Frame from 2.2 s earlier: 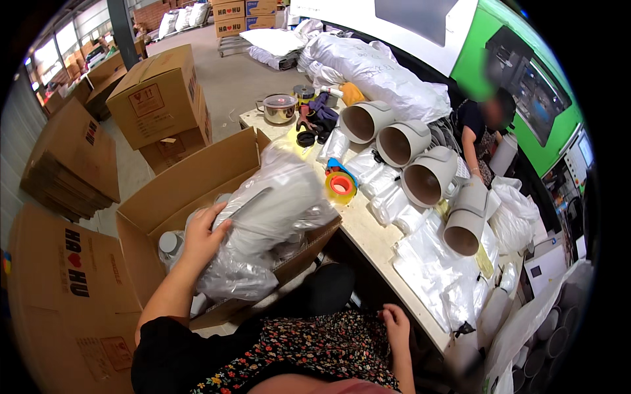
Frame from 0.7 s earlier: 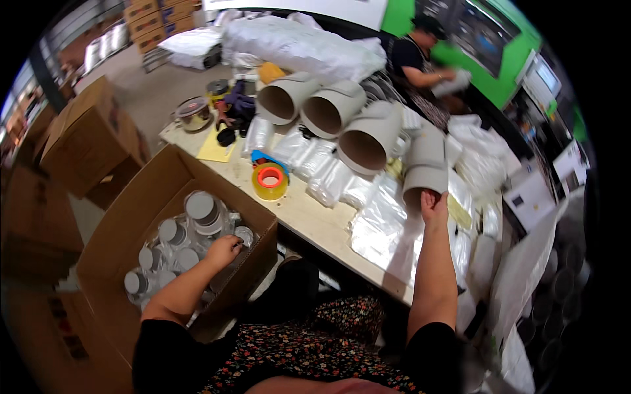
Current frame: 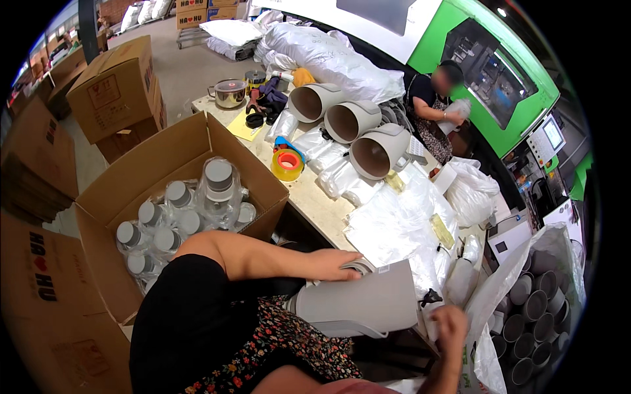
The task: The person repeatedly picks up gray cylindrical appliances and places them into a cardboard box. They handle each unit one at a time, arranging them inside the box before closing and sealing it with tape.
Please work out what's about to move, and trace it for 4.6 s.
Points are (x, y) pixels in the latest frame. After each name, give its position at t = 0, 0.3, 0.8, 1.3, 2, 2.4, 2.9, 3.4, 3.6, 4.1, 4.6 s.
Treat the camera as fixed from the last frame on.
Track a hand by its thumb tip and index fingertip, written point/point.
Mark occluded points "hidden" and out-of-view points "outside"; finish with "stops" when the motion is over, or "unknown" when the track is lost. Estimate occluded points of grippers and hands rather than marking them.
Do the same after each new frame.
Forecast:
gray cylindrical jug with handles: (357, 300) (347, 278) (343, 270) (342, 264) (360, 291) (358, 320) (358, 320) (358, 322) (361, 316) (369, 318) (357, 325)
left hand: (354, 276)/(359, 252) (339, 266)/(340, 250) (332, 257)/(331, 239) (324, 249)/(324, 242) (342, 287)/(355, 267) (347, 306)/(362, 290) (345, 305)/(357, 289) (343, 304)/(356, 287) (339, 299)/(351, 283) (347, 301)/(363, 280) (337, 313)/(357, 295)
right hand: (450, 313)/(449, 316) (517, 344)/(523, 342) (492, 335)/(499, 331) (504, 344)/(515, 338) (393, 338)/(390, 335) (432, 393)/(438, 391) outside (432, 393)/(441, 390) outside/(443, 393) outside (446, 364)/(441, 349)

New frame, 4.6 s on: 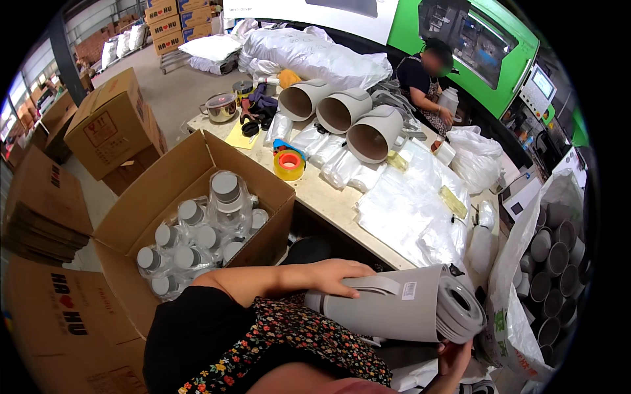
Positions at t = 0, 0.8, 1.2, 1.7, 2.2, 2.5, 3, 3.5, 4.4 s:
gray cylindrical jug with handles: (377, 304) (388, 295) (388, 289) (384, 285) (383, 284) (387, 287) (385, 277) (372, 290) (380, 285)
round gray jug base cover: (459, 309) (456, 278) (454, 274) (449, 270) (447, 264) (446, 263) (435, 241) (437, 275) (429, 286)
clear plastic bag: hidden hidden hidden hidden hidden hidden hidden (398, 218) (393, 230)
left hand: (358, 298)/(375, 278) (364, 285)/(375, 266) (367, 276)/(374, 259) (363, 273)/(371, 254) (364, 265)/(367, 258) (361, 299)/(370, 284) (360, 313)/(370, 293) (331, 224)/(332, 223) (355, 270)/(369, 253)
right hand: (476, 333)/(469, 319) (449, 307)/(472, 287) (450, 298)/(470, 278) (444, 296)/(463, 274) (442, 293)/(457, 269) (445, 281)/(457, 262) (444, 259)/(448, 241) (456, 306)/(448, 284) (405, 228)/(404, 231)

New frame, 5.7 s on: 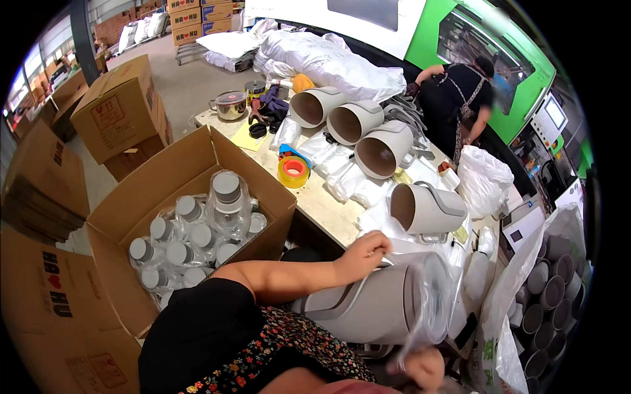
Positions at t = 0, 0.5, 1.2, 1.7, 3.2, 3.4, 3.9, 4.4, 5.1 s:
gray cylindrical jug with handles: (365, 303) (370, 263) (193, 200) (185, 186) (191, 178) (191, 178) (191, 178) (190, 165) (194, 174)
clear plastic bag: (424, 295) (377, 255) (196, 196) (186, 187) (191, 184) (191, 184) (191, 184) (188, 169) (196, 174)
cardboard box marked FRAGILE: (187, 222) (187, 222) (187, 222) (187, 222) (187, 229) (190, 228) (179, 230) (176, 243) (172, 251)
left hand: (379, 255)/(382, 253) (330, 299)/(342, 274) (161, 186)/(157, 173) (221, 180)/(221, 179) (121, 286)/(117, 288) (117, 280)/(114, 281) (114, 288)/(110, 288) (108, 306)/(103, 308) (139, 328)/(135, 321)
right hand: (419, 356)/(420, 352) (321, 331)/(325, 334) (326, 291)/(322, 289) (346, 302)/(348, 297) (312, 263)/(311, 254) (280, 252)/(279, 243) (187, 217)/(183, 207) (177, 163)/(173, 150) (172, 183)/(168, 181)

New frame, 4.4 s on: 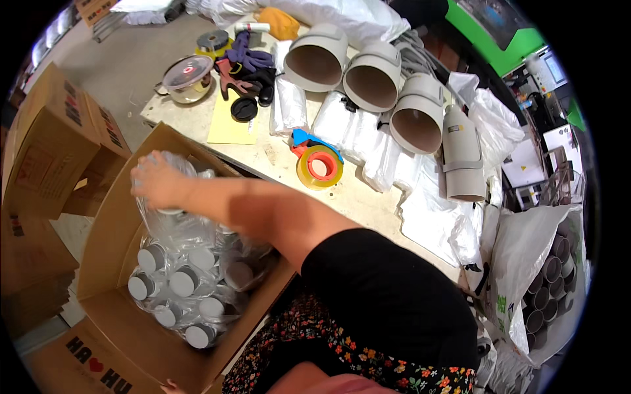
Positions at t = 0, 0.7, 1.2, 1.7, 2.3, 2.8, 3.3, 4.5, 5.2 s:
gray cylindrical jug with handles: (170, 197) (179, 199) (193, 194) (192, 204) (172, 198) hidden hidden hidden hidden
clear plastic bag: (170, 202) (181, 197) (195, 196) (191, 203) (174, 200) hidden hidden hidden hidden
cardboard box marked FRAGILE: (182, 261) (181, 269) (196, 267) (203, 272) (212, 266) (212, 267) (182, 246) (204, 246) (198, 257)
blue tape dispenser with yellow roll: (317, 162) (317, 162) (317, 162) (317, 162) (317, 162) (317, 162) (317, 162) (246, 228) (188, 278)
left hand: (166, 375)/(161, 376) (203, 374)/(193, 367) (158, 362)/(157, 362) (158, 370)/(155, 371) (195, 329)/(175, 326) (238, 274)/(230, 253) (140, 217)/(136, 209) (230, 251)/(228, 233) (176, 281)/(178, 277)
right hand: (152, 205)/(138, 189) (159, 231)/(152, 229) (185, 198)/(175, 186) (204, 211)/(195, 202) (195, 190)/(187, 169) (240, 261)/(225, 245) (232, 239)/(222, 226) (224, 235)/(217, 228) (219, 229)/(217, 226)

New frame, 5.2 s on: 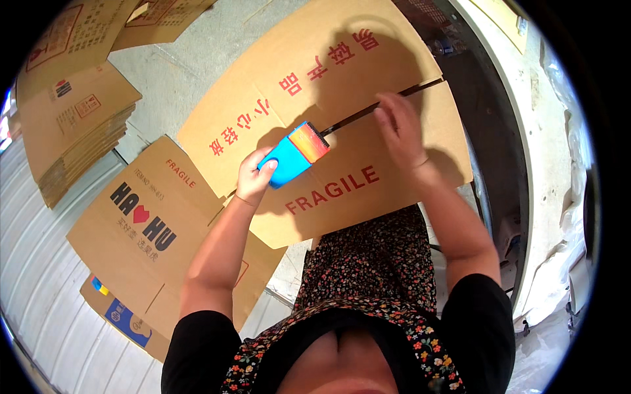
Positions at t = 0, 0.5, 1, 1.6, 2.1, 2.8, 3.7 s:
cardboard box marked FRAGILE: (320, 133) (336, 116) (324, 122) (303, 147) (306, 146) (322, 130) (277, 156)
blue tape dispenser with yellow roll: (293, 156) (382, 106) (411, 102) (263, 184) (251, 179) (201, 190) (512, 154)
left hand: (274, 161)/(277, 150) (367, 101)/(356, 101) (404, 87)/(389, 92) (251, 189)/(249, 181) (243, 184)/(243, 186) (201, 197)/(187, 185) (201, 199)/(200, 201)
right hand: (375, 111)/(372, 103) (457, 64)/(452, 64) (426, 66)/(413, 81) (308, 128)/(307, 100) (301, 127)/(293, 104) (302, 167)/(286, 147) (370, 98)/(389, 76)

